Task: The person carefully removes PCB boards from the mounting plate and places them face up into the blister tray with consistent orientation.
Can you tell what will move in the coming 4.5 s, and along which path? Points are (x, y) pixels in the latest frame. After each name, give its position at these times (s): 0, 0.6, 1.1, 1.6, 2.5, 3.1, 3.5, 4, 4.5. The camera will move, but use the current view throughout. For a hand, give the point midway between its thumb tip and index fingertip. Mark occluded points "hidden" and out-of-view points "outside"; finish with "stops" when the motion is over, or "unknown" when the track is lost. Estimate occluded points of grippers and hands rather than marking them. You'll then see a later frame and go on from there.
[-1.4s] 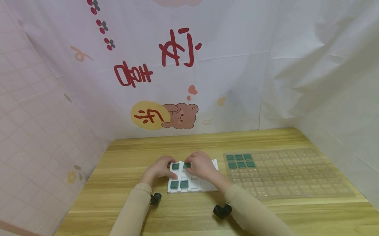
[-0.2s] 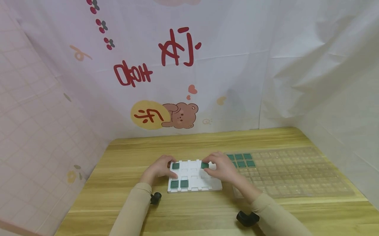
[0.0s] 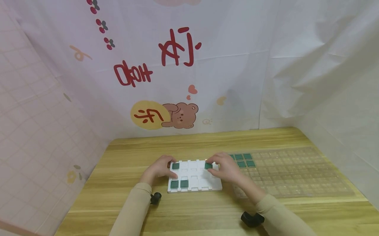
small green square PCB: (208, 166) (220, 171) (229, 172) (233, 172) stops
right hand: (208, 168) (221, 173) (229, 173) (233, 173) (236, 173) (236, 173) (235, 172) (235, 166) (231, 161)

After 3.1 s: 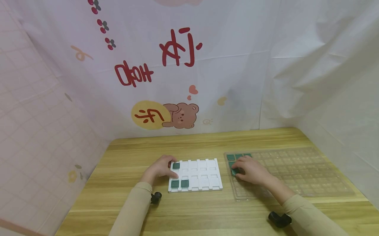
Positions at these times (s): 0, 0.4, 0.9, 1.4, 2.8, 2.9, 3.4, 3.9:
right hand: (236, 173) (236, 172) (235, 166) (231, 162) (204, 176) (201, 177) (193, 181) (187, 183)

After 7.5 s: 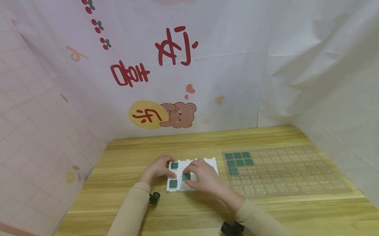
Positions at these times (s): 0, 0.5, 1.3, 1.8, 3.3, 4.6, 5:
small green square PCB: (186, 177) (191, 173) (206, 170) (221, 168) (243, 167) (243, 170) (242, 170)
right hand: (185, 179) (190, 176) (206, 172) (221, 169) (243, 169) stops

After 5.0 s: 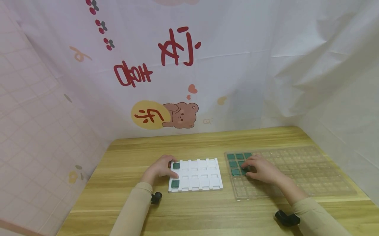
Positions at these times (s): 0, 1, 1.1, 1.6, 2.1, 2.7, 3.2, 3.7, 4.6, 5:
right hand: (246, 172) (237, 171) (235, 170) (223, 166) (210, 162) (200, 164) (192, 164) (188, 165) (182, 166) (178, 165)

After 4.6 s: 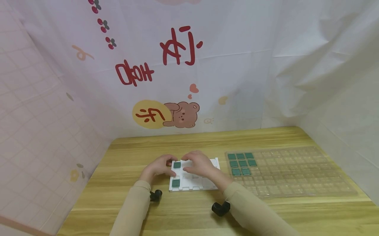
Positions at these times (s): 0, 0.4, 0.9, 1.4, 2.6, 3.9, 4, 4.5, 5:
small green square PCB: (177, 165) (177, 165) (177, 165) (177, 164) (178, 164) (186, 166) (188, 166) (202, 164) (221, 160)
right hand: (183, 165) (179, 164) (176, 166) (176, 166) (176, 164) (184, 168) (187, 168) (202, 166) (221, 161)

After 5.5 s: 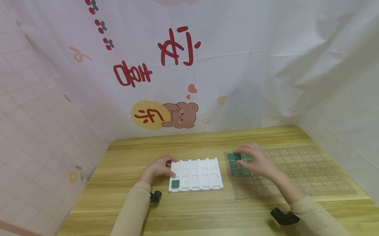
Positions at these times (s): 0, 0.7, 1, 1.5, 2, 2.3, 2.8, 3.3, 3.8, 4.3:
small green square PCB: (237, 157) (251, 163) (254, 166) (256, 169) stops
right hand: (238, 159) (252, 165) (256, 168) (257, 171) (257, 171) (257, 172) (256, 172) (255, 170) (244, 169) (235, 171)

